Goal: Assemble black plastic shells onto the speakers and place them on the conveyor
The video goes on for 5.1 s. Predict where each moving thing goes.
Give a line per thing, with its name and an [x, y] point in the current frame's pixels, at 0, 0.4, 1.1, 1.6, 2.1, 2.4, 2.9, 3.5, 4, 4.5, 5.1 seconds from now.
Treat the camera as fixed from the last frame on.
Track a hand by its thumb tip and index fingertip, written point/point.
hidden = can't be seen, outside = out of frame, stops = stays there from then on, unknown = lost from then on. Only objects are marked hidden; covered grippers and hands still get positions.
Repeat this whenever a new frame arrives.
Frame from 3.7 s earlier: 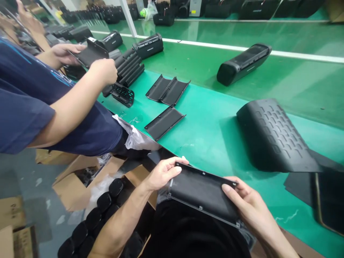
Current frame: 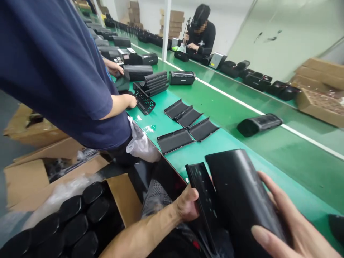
black perforated plastic shell: [204, 204] [202, 207] [202, 203] [204, 203] [208, 215] [206, 195] [212, 191] [184, 200] [156, 239] [161, 245] [167, 250]
black speaker body: [245, 201] [238, 201] [224, 201] [227, 203] [224, 208] [227, 195] [229, 183] [186, 205] [156, 242] [161, 235] [168, 233]
left hand: [196, 192]/[216, 182] [203, 199]/[226, 185] [203, 201]/[224, 184] [204, 200]/[229, 187] [204, 196]/[230, 192] [202, 178]/[221, 172] [210, 175]/[218, 160] [197, 193]/[190, 171] [164, 226]/[163, 223] [138, 230]/[137, 210] [148, 242]/[145, 212]

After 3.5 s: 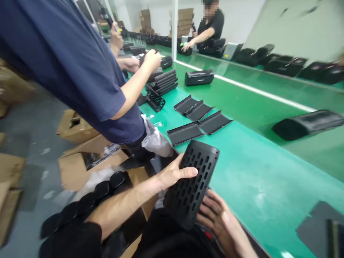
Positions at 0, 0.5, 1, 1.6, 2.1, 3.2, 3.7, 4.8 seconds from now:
black perforated plastic shell: [191, 183] [168, 217] [172, 221] [177, 227] [175, 211] [173, 207] [231, 150] [291, 109]
black speaker body: [192, 184] [168, 219] [172, 214] [178, 214] [175, 210] [173, 208] [230, 151] [289, 114]
black speaker body: [307, 124] [307, 124] [307, 124] [307, 124] [307, 124] [307, 124] [307, 124] [339, 155]
left hand: [199, 172]/[197, 157] [174, 204]/[174, 204] [152, 204]/[152, 191] [161, 214]/[158, 193] [162, 193]/[159, 193] [157, 188]/[156, 194] [168, 154]/[172, 148] [225, 136]/[216, 118]
right hand: [227, 203]/[210, 188] [182, 194]/[178, 196] [191, 205]/[189, 192] [194, 212]/[194, 198] [189, 200]/[188, 197] [187, 197]/[186, 199] [282, 172]/[259, 157] [332, 149]/outside

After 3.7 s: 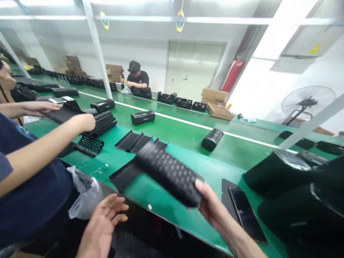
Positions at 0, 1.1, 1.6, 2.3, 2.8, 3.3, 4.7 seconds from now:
black perforated plastic shell: [171, 174] [193, 131] stops
black speaker body: [170, 176] [194, 135] stops
black speaker body: [212, 139] [216, 151] [208, 175] stops
black perforated plastic shell: [159, 145] [159, 145] [161, 150] [171, 250] outside outside outside
left hand: [104, 218]/[113, 203] [162, 164]/[152, 151] [161, 159]/[158, 146] outside/[168, 220] outside outside outside
right hand: [192, 180]/[184, 173] [210, 151]/[220, 146] [207, 188]/[214, 173] [187, 225]/[180, 228] outside outside [174, 256]/outside

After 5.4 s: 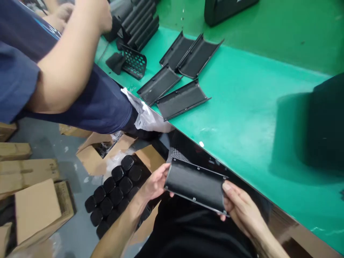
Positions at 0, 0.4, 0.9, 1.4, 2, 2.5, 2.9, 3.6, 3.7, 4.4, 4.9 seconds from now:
black speaker body: [327, 133] [327, 133] [302, 119] [244, 161] [216, 165] [213, 173] [204, 165] [192, 175] [188, 177] [168, 191] [181, 188]
black perforated plastic shell: [196, 186] [180, 180] [167, 178] [180, 190] [177, 183] [184, 183] [179, 186] [172, 193] [174, 192] [160, 197] [178, 191]
left hand: [161, 183]/[174, 166] [157, 195]/[174, 147] [151, 177]/[171, 153] [164, 187]/[188, 157] [174, 193]/[192, 159] [171, 186]/[192, 154] [167, 178]/[182, 153] [156, 169]/[158, 155] [154, 173]/[157, 157] [172, 180]/[175, 163] [164, 172]/[168, 178]
right hand: [221, 183]/[218, 190] outside/[323, 172] [306, 107]/[320, 94] [228, 193]/[244, 134] [203, 193]/[208, 146] [199, 189]/[210, 144] [197, 205]/[228, 179] [199, 200]/[209, 180] [200, 192]/[202, 178] [188, 160]/[186, 155] [192, 169]/[190, 168]

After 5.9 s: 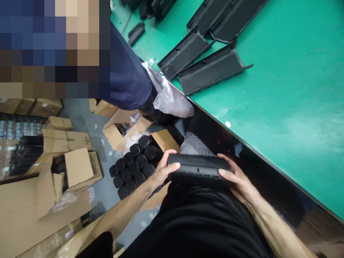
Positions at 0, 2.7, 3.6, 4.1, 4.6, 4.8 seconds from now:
black perforated plastic shell: [212, 70] [212, 70] [226, 143] [234, 151] [231, 150] [231, 150]
left hand: [179, 165]/[176, 154] [176, 84]/[179, 101] [188, 129]/[178, 142] [203, 125]/[196, 136] [195, 117]/[195, 129] [185, 115]/[196, 125]

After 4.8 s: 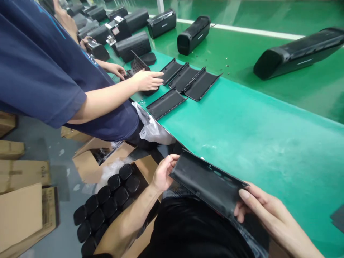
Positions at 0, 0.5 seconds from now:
left hand: [171, 156]/[180, 161] [178, 165]/[178, 161]
right hand: [238, 190]/[237, 204] [230, 194]/[221, 184]

